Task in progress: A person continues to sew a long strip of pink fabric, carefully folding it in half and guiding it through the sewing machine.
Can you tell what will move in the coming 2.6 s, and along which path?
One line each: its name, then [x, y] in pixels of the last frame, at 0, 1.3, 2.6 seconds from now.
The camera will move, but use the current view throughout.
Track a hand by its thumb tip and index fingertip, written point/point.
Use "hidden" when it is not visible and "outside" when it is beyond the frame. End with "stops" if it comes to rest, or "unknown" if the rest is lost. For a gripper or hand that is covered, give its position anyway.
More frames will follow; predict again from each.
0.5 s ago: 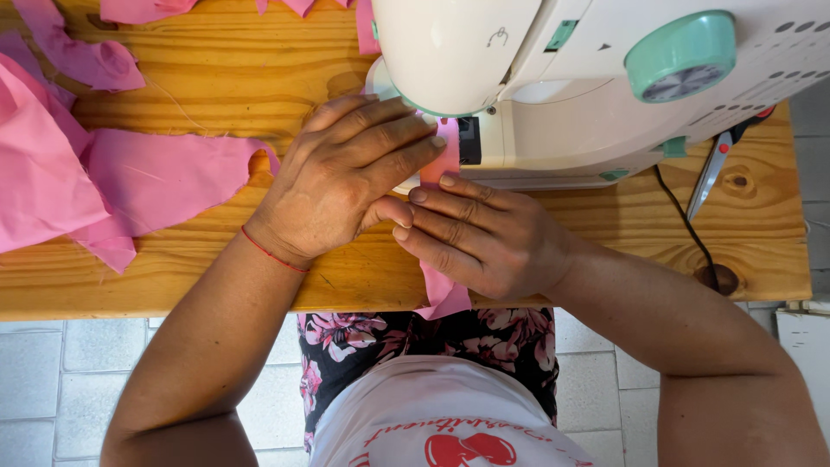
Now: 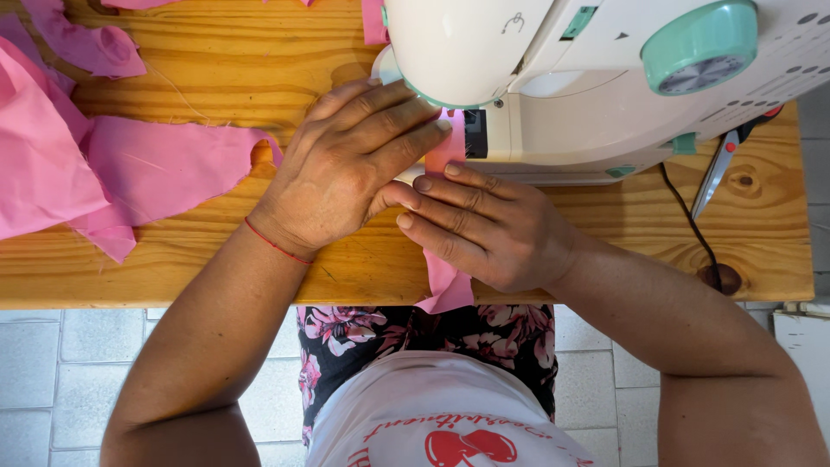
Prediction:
long pink fabric strip: [444, 166] [442, 166] [449, 192]
left hand: [412, 205]/[440, 128] [418, 203]/[436, 114] [394, 207]/[421, 166]
right hand: [419, 229]/[405, 220] [426, 225]/[407, 223] [427, 283]/[405, 267]

